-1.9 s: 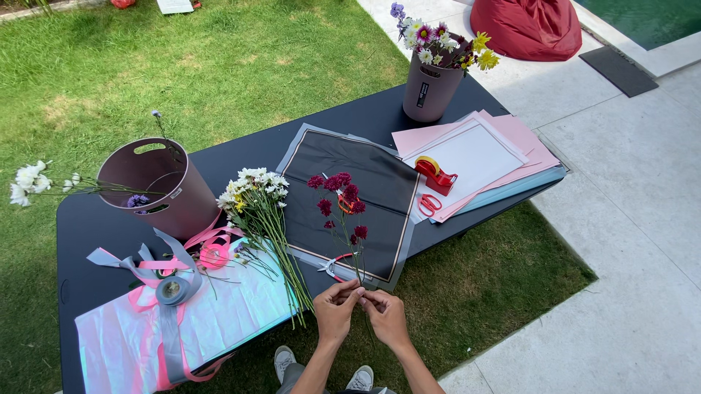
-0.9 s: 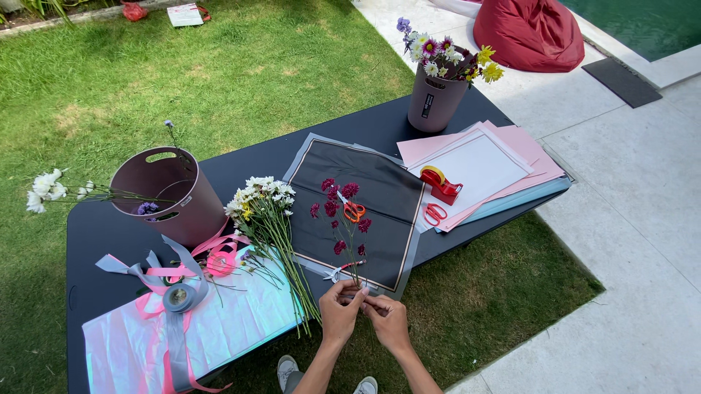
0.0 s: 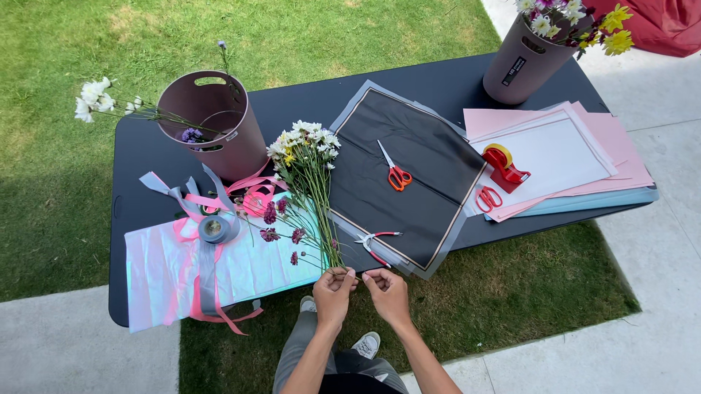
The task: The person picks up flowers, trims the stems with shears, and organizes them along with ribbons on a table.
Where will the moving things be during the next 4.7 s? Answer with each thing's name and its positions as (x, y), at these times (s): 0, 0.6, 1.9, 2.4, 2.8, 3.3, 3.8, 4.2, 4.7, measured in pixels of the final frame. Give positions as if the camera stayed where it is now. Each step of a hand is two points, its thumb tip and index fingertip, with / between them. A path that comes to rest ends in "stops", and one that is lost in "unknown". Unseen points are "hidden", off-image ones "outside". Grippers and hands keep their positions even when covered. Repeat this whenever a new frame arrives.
burgundy flower stem: (296, 235) (274, 228) (297, 223) (299, 226) (301, 218) (287, 212) (263, 222) (255, 218) (310, 173)
red-handled pruning shears: (373, 243) (371, 242) (371, 262) (369, 264) (371, 260) (386, 232) stops
small single-bloom burgundy sprig: hidden hidden hidden hidden (355, 215) (355, 215) (341, 204) (286, 207) hidden
left hand: (352, 273)/(351, 272) (325, 256)/(322, 258) (345, 248)/(343, 250) (347, 251)/(344, 252) (343, 247)/(340, 248) (328, 247)/(326, 248) (312, 252)/(308, 253) (302, 250)/(297, 251) (338, 232)/(334, 227)
right hand: (366, 275)/(363, 278) (373, 262)/(386, 231) (371, 275)/(383, 273) (366, 277)/(379, 281) (370, 270)/(380, 277) (382, 242)/(401, 233) (347, 226)/(349, 229) (310, 237)/(308, 240) (342, 261)/(340, 259)

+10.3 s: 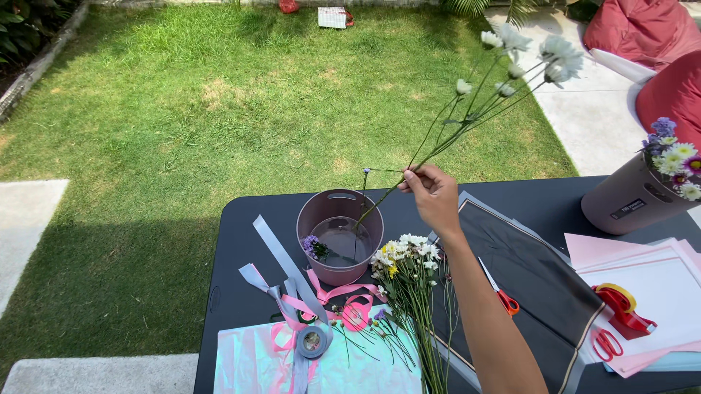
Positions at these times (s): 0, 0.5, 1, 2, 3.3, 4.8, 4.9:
long white chrysanthemum stem: (482, 104) (610, 306) outside outside (438, 328) (631, 382) outside
right hand: (408, 177)/(403, 175) (586, 393)/outside outside outside outside outside outside

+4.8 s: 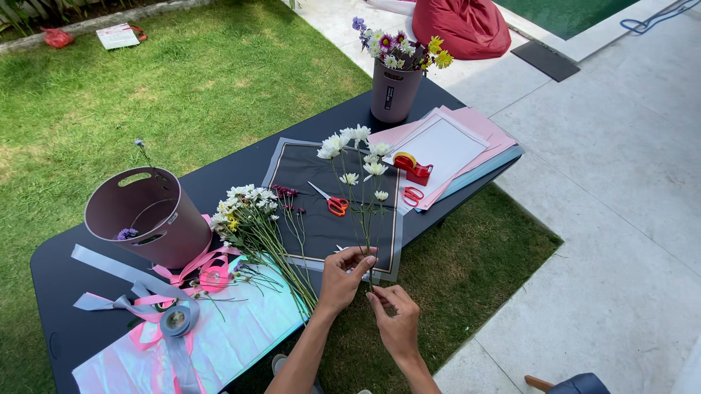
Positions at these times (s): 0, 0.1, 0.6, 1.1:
long white chrysanthemum stem: (363, 186) (369, 190) (374, 194) (372, 198)
left hand: (375, 258)/(376, 252) (381, 261)/(383, 255) (386, 270)/(388, 263) (382, 273)/(387, 267)
right hand: (368, 296)/(370, 287) (374, 299)/(376, 290) (376, 308)/(379, 298) (372, 310)/(376, 302)

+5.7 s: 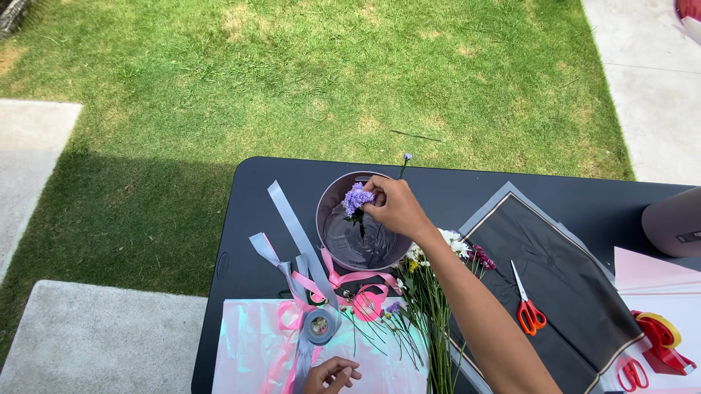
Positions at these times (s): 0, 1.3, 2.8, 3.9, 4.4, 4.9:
small purple flower bunch: (357, 206) (385, 188) outside outside outside outside
left hand: (350, 362)/(359, 361) (372, 230)/(371, 230) outside outside outside outside
right hand: (368, 205)/(367, 196) (376, 228)/(382, 221) outside outside outside outside

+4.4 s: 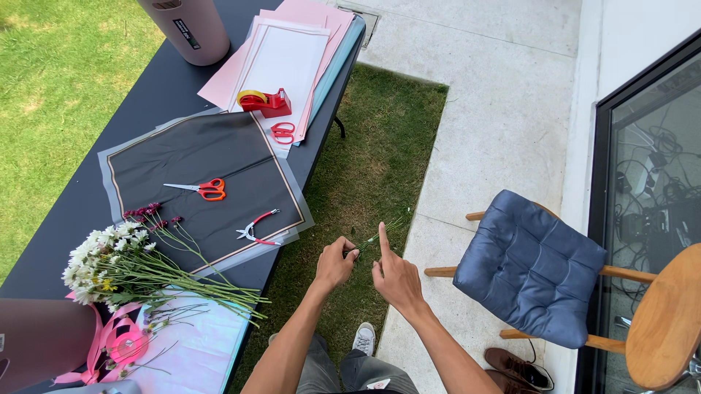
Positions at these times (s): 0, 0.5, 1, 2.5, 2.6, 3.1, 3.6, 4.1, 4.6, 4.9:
small purple flower bunch: (360, 245) (360, 243) (360, 243) (367, 272) (369, 271) (373, 247) (373, 235) (367, 238) (366, 243) (363, 243)
left hand: (358, 254)/(355, 251) (355, 252)/(354, 250) (355, 256)/(354, 254) (364, 263)/(364, 260) (366, 262)/(365, 259) (354, 249)/(362, 269) (363, 274)/(364, 273) (358, 279)/(356, 280) stops
right hand: (380, 269)/(378, 226) (378, 245)/(380, 255) (371, 245)/(371, 250) (367, 249)/(368, 245) (366, 250)/(367, 245) (365, 256)/(370, 255) (374, 267)/(378, 268) (366, 269)/(367, 271) (365, 273)/(364, 272) (362, 275)/(361, 270)

